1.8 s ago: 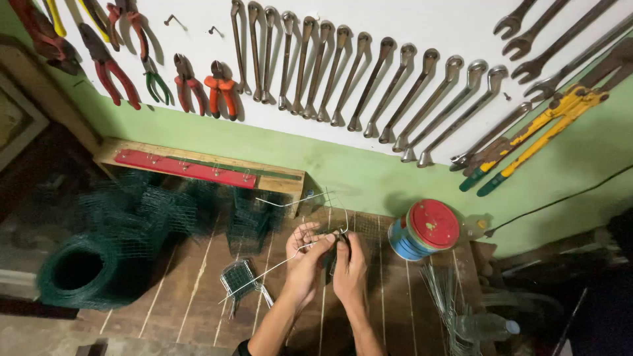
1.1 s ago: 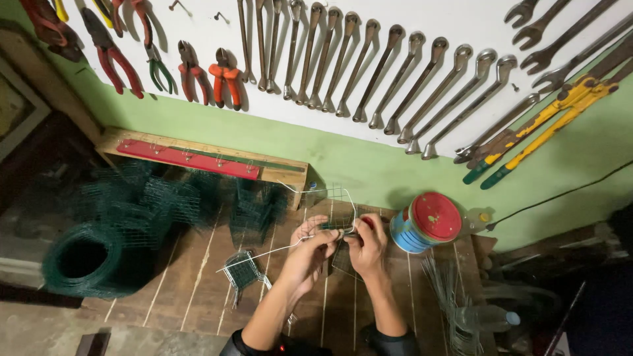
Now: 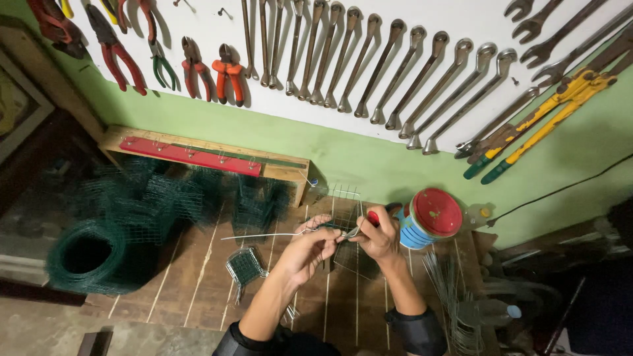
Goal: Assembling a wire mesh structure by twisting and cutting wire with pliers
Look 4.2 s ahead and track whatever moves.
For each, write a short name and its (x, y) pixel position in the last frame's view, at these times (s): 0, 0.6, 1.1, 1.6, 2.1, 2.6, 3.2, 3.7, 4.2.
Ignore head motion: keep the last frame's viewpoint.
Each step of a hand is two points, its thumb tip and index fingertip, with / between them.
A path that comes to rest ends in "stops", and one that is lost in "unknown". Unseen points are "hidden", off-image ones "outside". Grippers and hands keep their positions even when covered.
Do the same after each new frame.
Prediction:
bent wire frame with mesh panel: (339, 210) (328, 209) (326, 218) (324, 212) (323, 211) (324, 212) (327, 213) (327, 209) (331, 204)
red-handled pliers: (363, 224) (349, 239) (342, 251) (341, 246) (340, 247) (345, 247) (355, 243) (370, 235) (362, 235)
left hand: (332, 232)/(329, 219) (331, 230)/(321, 218) (333, 236)/(323, 231) (330, 233)/(319, 225) (329, 234)/(318, 224) (329, 237)/(320, 225) (328, 237)/(319, 223) (315, 220)/(297, 209) (322, 226)/(319, 215)
right hand: (346, 235)/(360, 219) (352, 241)/(344, 241) (350, 246)/(340, 254) (349, 241)/(339, 260) (344, 244)/(333, 251) (345, 243)/(345, 244) (347, 242)/(344, 242) (354, 219)/(353, 216) (345, 225)/(345, 219)

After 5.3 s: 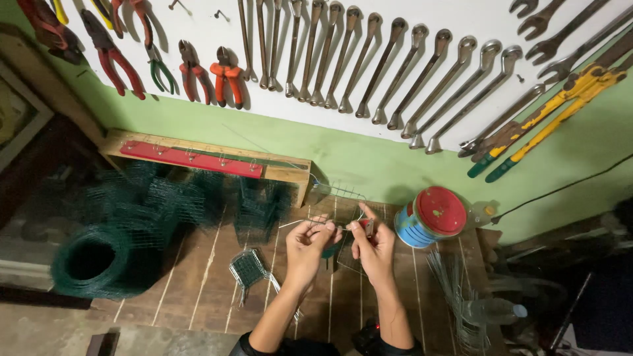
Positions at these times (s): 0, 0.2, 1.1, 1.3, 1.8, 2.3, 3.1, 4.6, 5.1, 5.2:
bent wire frame with mesh panel: (337, 208) (342, 206) (353, 213) (355, 213) (358, 214) (357, 213) (357, 213) (345, 204) (341, 207) (341, 208)
red-handled pliers: (367, 229) (372, 228) (385, 232) (388, 233) (391, 238) (394, 244) (393, 247) (373, 233) (364, 234) (365, 234)
left hand: (329, 226)/(329, 219) (338, 229)/(339, 224) (358, 234)/(349, 215) (359, 236)/(351, 216) (364, 237)/(360, 222) (363, 236)/(359, 219) (365, 238)/(357, 219) (350, 225)/(343, 209) (341, 224)/(336, 210) (341, 226)/(337, 213)
right hand: (354, 225)/(359, 204) (362, 222)/(366, 204) (373, 231)/(374, 211) (376, 231)/(379, 209) (379, 235)/(384, 211) (378, 240)/(386, 217) (376, 242)/(390, 225) (366, 222)/(362, 221) (353, 222)/(353, 227) (354, 222)/(354, 227)

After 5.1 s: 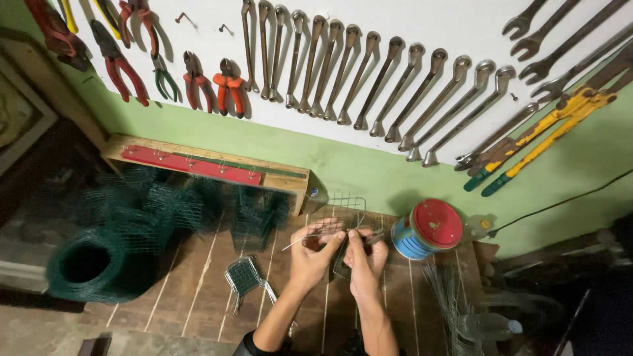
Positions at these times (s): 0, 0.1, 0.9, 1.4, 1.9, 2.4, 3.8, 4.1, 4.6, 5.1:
bent wire frame with mesh panel: (339, 218) (340, 219) (325, 209) (323, 210) (322, 211) (321, 210) (324, 214) (327, 214) (334, 219) (333, 215)
red-handled pliers: (362, 245) (363, 244) (347, 241) (338, 245) (337, 243) (341, 240) (341, 246) (352, 237) (358, 234) (359, 242)
left hand: (340, 235)/(335, 221) (339, 237)/(336, 223) (332, 228)/(320, 212) (328, 229)/(321, 219) (329, 228)/(322, 224) (326, 228)/(316, 214) (329, 232)/(322, 222) (328, 234)/(325, 215) (332, 242)/(337, 224) (338, 240)/(336, 222)
right hand: (351, 233)/(351, 238) (352, 233)/(352, 237) (349, 243)/(346, 235) (342, 239)/(334, 238) (339, 237)/(330, 249) (338, 236)/(341, 237) (341, 241)/(335, 249) (342, 239)/(352, 227) (346, 248)/(352, 229) (342, 245)/(354, 233)

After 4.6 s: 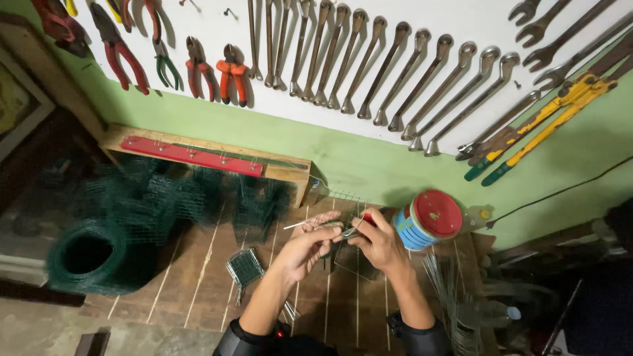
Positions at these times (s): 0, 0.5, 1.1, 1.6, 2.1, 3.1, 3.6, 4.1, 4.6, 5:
bent wire frame with mesh panel: (336, 209) (335, 205) (341, 206) (339, 208) (334, 208) (344, 203) (346, 203) (349, 205) stops
red-handled pliers: (360, 223) (361, 231) (366, 237) (375, 238) (368, 236) (371, 244) (379, 243) stops
left hand: (334, 231)/(338, 214) (341, 229)/(338, 211) (344, 230)/(340, 213) (323, 220)/(309, 194) (315, 208)/(303, 182) (353, 227)/(349, 207) (357, 227)/(351, 206) (359, 227)/(356, 207) (362, 230)/(356, 207) (363, 232)/(360, 214)
right hand: (348, 237)/(354, 219) (345, 234)/(356, 223) (360, 233)/(354, 230) (373, 226)/(362, 220) (359, 223)/(352, 226) (366, 232)/(362, 231) (369, 231)/(364, 227) (375, 230)/(371, 232) (368, 234)/(368, 231) (370, 234)/(370, 231)

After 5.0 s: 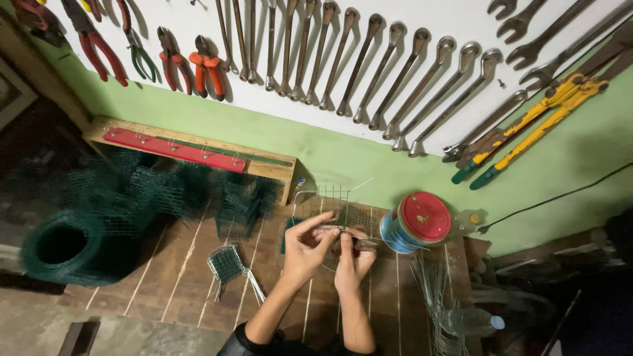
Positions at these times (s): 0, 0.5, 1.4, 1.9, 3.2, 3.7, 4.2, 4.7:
red-handled pliers: (358, 246) (357, 244) (334, 244) (349, 230) (342, 244) (362, 232) stops
left hand: (334, 232)/(333, 214) (336, 232)/(334, 215) (327, 226)/(322, 214) (327, 228)/(321, 206) (332, 232)/(327, 217) (331, 232)/(327, 212) (333, 240)/(332, 217) (336, 239)/(333, 214)
right hand: (345, 235)/(344, 231) (348, 230)/(348, 229) (339, 233)/(324, 229) (343, 229)/(349, 218) (342, 241)/(337, 239) (345, 239)/(357, 222) (348, 246)/(352, 224) (346, 247)/(354, 229)

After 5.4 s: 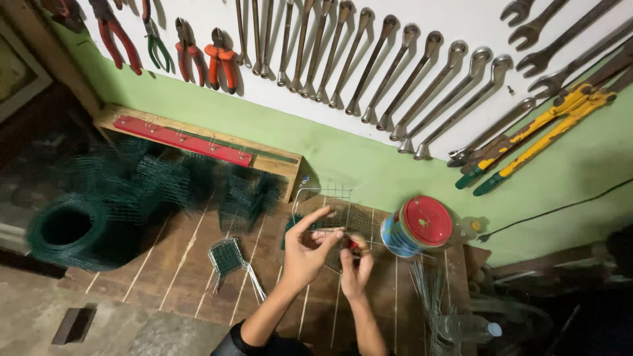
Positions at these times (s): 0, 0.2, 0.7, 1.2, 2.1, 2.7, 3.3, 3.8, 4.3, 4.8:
bent wire frame with mesh panel: (326, 208) (329, 207) (323, 203) (319, 198) (320, 199) (307, 194) (302, 200) stops
red-handled pliers: (354, 245) (359, 247) (349, 243) (343, 243) (339, 246) (319, 239) (312, 236) (320, 232) stops
left hand: (337, 235)/(329, 208) (338, 240)/(336, 209) (310, 233)/(309, 203) (306, 226)/(306, 195) (313, 225)/(307, 206) (306, 221)/(307, 198) (302, 223)/(303, 204) (303, 227)/(305, 202) (303, 235)/(310, 209) (304, 232)/(306, 208)
right hand: (343, 250)/(347, 239) (354, 234)/(346, 236) (346, 226)/(338, 224) (341, 225)/(330, 223) (340, 230)/(330, 227) (322, 238)/(318, 225) (312, 228)/(312, 225) (313, 227)/(322, 219) (312, 235)/(323, 219) (312, 231)/(319, 223)

